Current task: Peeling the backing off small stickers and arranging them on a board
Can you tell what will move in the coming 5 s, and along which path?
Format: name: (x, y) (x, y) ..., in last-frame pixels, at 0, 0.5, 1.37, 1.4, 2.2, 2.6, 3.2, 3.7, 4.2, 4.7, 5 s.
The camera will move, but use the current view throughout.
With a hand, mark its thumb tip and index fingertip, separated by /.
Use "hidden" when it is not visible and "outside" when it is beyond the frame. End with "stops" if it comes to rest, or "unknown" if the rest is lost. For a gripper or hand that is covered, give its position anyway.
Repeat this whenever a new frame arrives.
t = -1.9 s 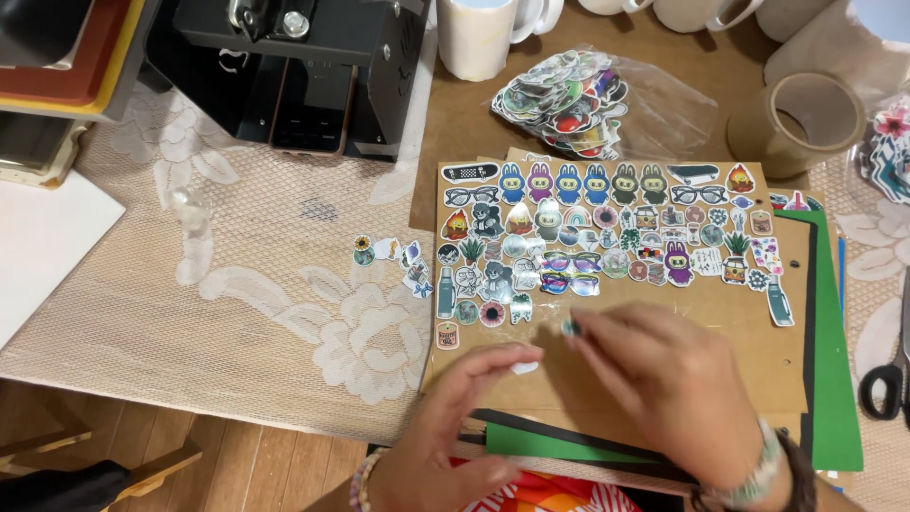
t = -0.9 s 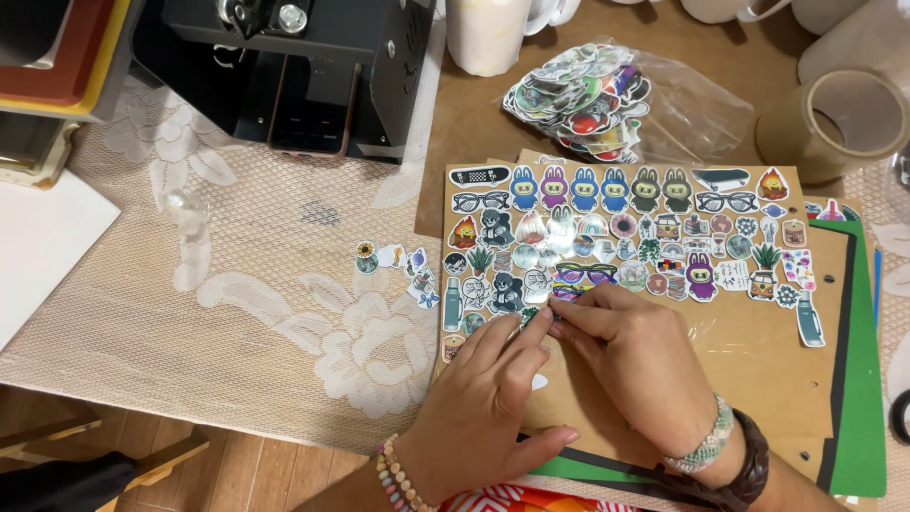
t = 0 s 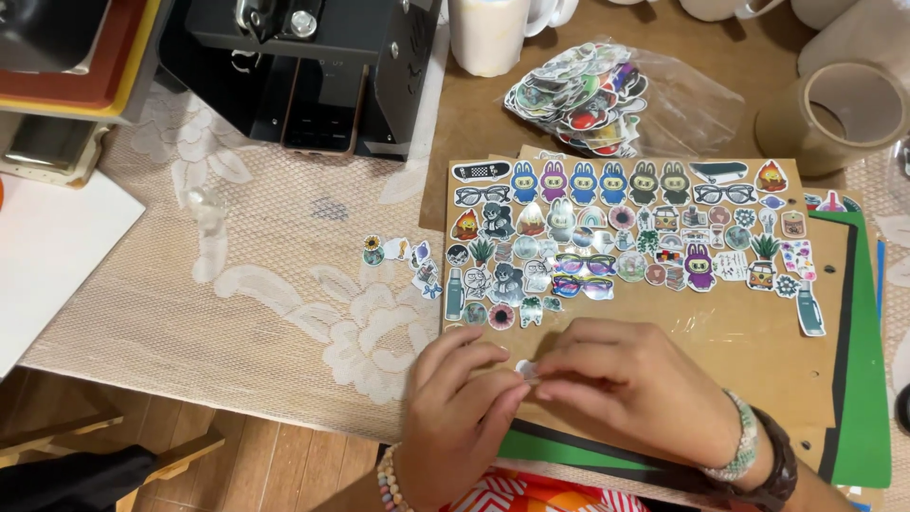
small black sticker with white back: (526, 370) (531, 367) (526, 370) (526, 370) (569, 447) (576, 442) (629, 418) (639, 409) (618, 293) (617, 292) (609, 293)
left hand: (518, 383)/(515, 378) (517, 399)/(510, 364) (523, 405)/(515, 368) (524, 405)/(515, 367) (565, 448)/(577, 440) (569, 467)/(572, 453) (642, 445)/(656, 446) (630, 383)/(618, 381) (599, 319)/(592, 300) (601, 318)/(599, 293) (606, 341)/(600, 293)
right hand: (538, 391)/(530, 373) (550, 403)/(544, 386) (556, 395)/(536, 371) (556, 395)/(536, 371) (584, 458)/(604, 426) (588, 465)/(590, 460) (646, 446)/(647, 453) (664, 424)/(663, 420) (637, 286)/(634, 301) (633, 292)/(631, 292) (629, 293)/(642, 280)

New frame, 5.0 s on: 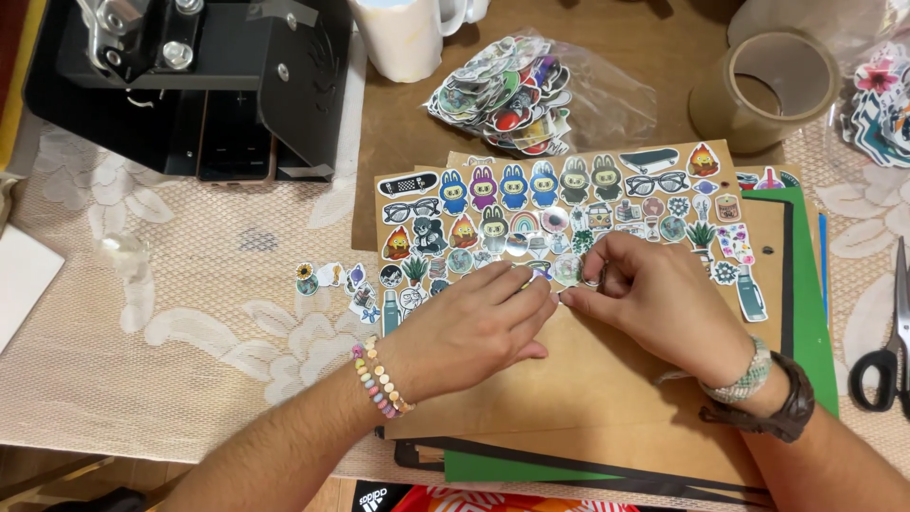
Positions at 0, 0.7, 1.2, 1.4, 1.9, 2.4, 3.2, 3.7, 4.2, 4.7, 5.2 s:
piece of clear tape: (306, 172) (306, 172) (306, 172) (306, 172) (306, 175) (380, 215) (561, 315) (560, 322) (560, 319) (605, 285) (557, 318)
left hand: (554, 350)/(546, 300) (544, 376)/(566, 285) (537, 394)/(559, 279) (354, 240)/(353, 211) (312, 182)/(302, 176) (403, 289)/(396, 292) (544, 321)/(535, 317) (534, 318)/(536, 317) (528, 325)/(539, 311) (522, 325)/(526, 314) (526, 342)/(537, 337)
right hand: (578, 295)/(591, 280) (701, 215)/(694, 225) (627, 338)/(607, 303) (688, 346)/(666, 298) (740, 359)/(721, 304) (640, 377)/(635, 332) (608, 315)/(598, 277) (577, 341)/(579, 332) (592, 331)/(579, 326) (620, 289)/(613, 274) (590, 316)/(582, 306)

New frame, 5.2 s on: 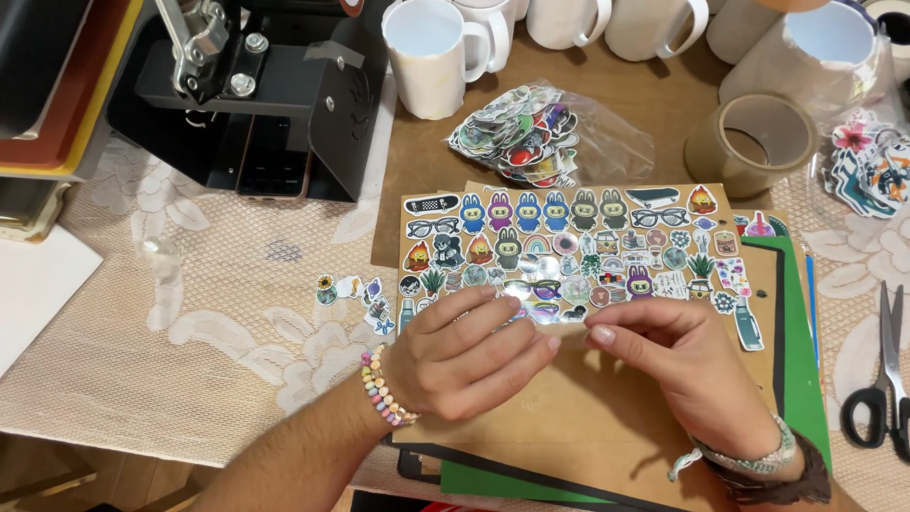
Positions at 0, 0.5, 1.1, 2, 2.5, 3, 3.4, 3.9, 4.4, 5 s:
piece of clear tape: (566, 330) (570, 328) (563, 328) (566, 337) (565, 340) (569, 344) (567, 339) (577, 342) (577, 348) (580, 365)
left hand: (539, 344)/(549, 341) (538, 337)/(544, 329) (541, 333)/(539, 276) (535, 333)/(549, 321) (557, 368)/(559, 304) (554, 353)/(545, 344) (552, 345)/(541, 326) (557, 358)/(558, 325) (538, 356)/(552, 345) (536, 369)/(548, 363)
right hand: (596, 334)/(588, 325) (600, 338)/(593, 330) (583, 343)/(586, 335) (607, 351)/(603, 346) (599, 349)/(603, 342) (594, 351)/(599, 345) (591, 348)/(597, 337) (600, 347)/(606, 332) (599, 353)/(605, 342) (633, 414)/(590, 353)

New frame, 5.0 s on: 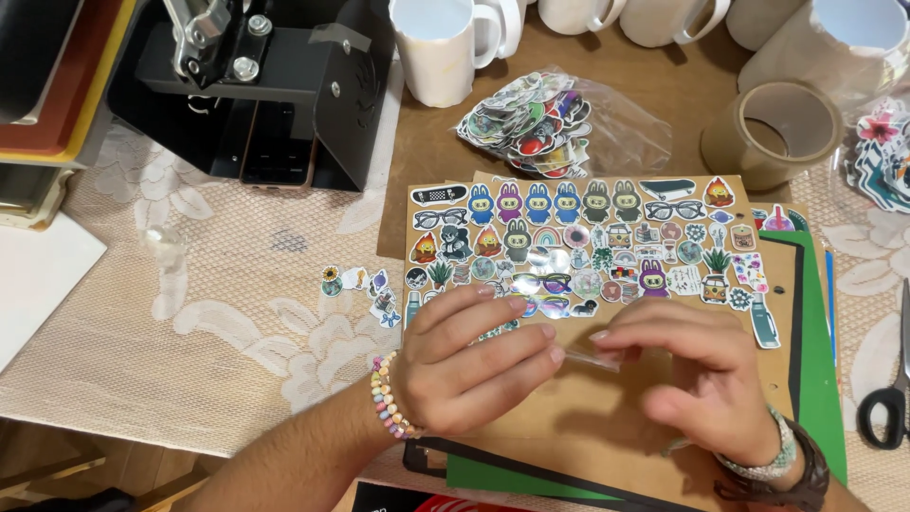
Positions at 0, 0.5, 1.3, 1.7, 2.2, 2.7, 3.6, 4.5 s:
piece of clear tape: (590, 360) (591, 359) (576, 367) (577, 365) (583, 361) (567, 338) (580, 342) (563, 322)
left hand: (545, 363)/(557, 357) (551, 395)/(560, 377) (562, 425)/(567, 400) (559, 424)/(566, 402) (554, 411)/(560, 390) (558, 348)/(526, 305) (569, 351)/(580, 332) (550, 317)/(551, 325)
right hand: (644, 411)/(599, 347) (623, 356)/(605, 337) (581, 379)/(592, 358) (591, 379)/(599, 364) (609, 360)/(624, 323) (586, 376)/(587, 327) (576, 358)/(582, 358) (576, 360)/(574, 319)

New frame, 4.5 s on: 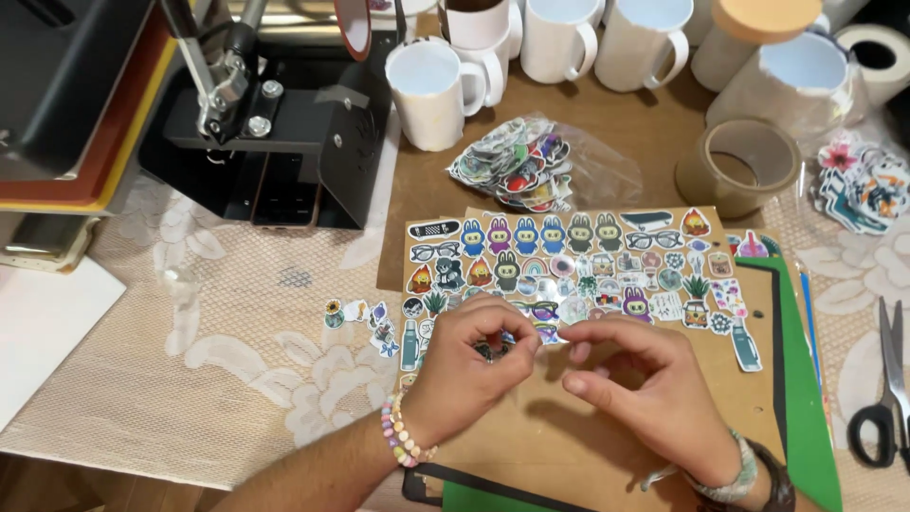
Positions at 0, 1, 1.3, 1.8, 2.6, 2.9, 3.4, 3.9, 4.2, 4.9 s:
piece of clear tape: (549, 346) (566, 344) (562, 344) (554, 349) (565, 357) (559, 359) (552, 363) (560, 360) (560, 361) (553, 376)
left hand: (536, 341)/(536, 349) (564, 354)/(554, 344) (561, 358)/(554, 343) (553, 352)/(545, 346) (562, 362)/(558, 349) (557, 362)/(557, 348) (550, 352)/(550, 360) (557, 355)/(556, 353) (550, 355)/(550, 355) (550, 410)/(544, 345)
right hand: (563, 382)/(560, 342) (563, 353)/(556, 341) (562, 352)/(556, 338) (556, 360)/(548, 349) (564, 366)/(560, 366) (559, 365)/(558, 366) (560, 373)/(554, 370) (559, 368)/(556, 369) (583, 383)/(559, 355) (577, 382)/(551, 368)

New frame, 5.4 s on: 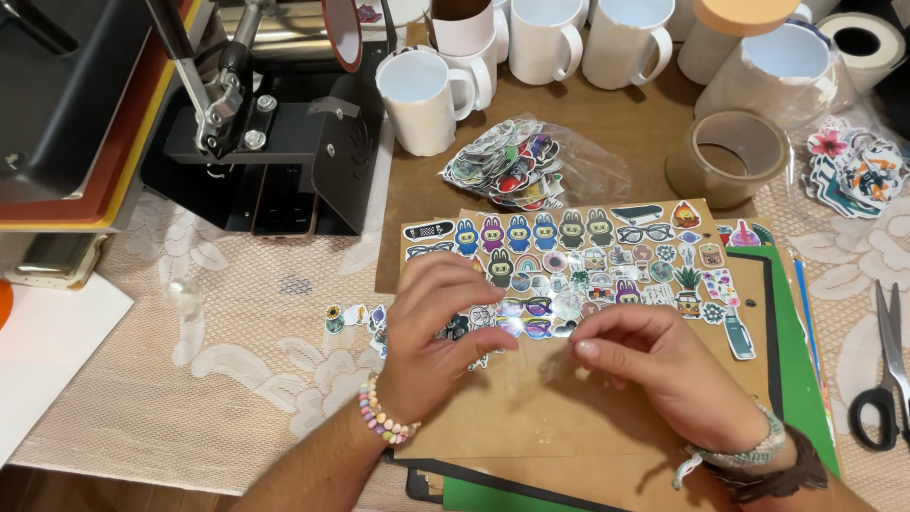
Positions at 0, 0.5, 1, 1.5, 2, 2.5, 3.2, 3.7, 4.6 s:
piece of clear tape: (556, 356) (568, 338) (559, 341) (565, 340) (551, 341) (552, 337) (563, 337) (559, 337) (555, 338)
left hand: (516, 344)/(502, 300) (529, 342)/(544, 347) (518, 344)/(527, 336) (535, 341)/(522, 276) (532, 335)/(538, 317) (525, 334)/(535, 322) (516, 330)/(533, 322) (539, 350)/(530, 322) (533, 333)/(538, 323)
right hand: (579, 349)/(571, 348) (590, 335)/(584, 329) (586, 341)/(577, 337) (569, 358)/(575, 334) (572, 344)/(569, 339) (590, 345)/(575, 340) (589, 344)/(584, 334) (578, 344)/(585, 339) (568, 356)/(575, 336)

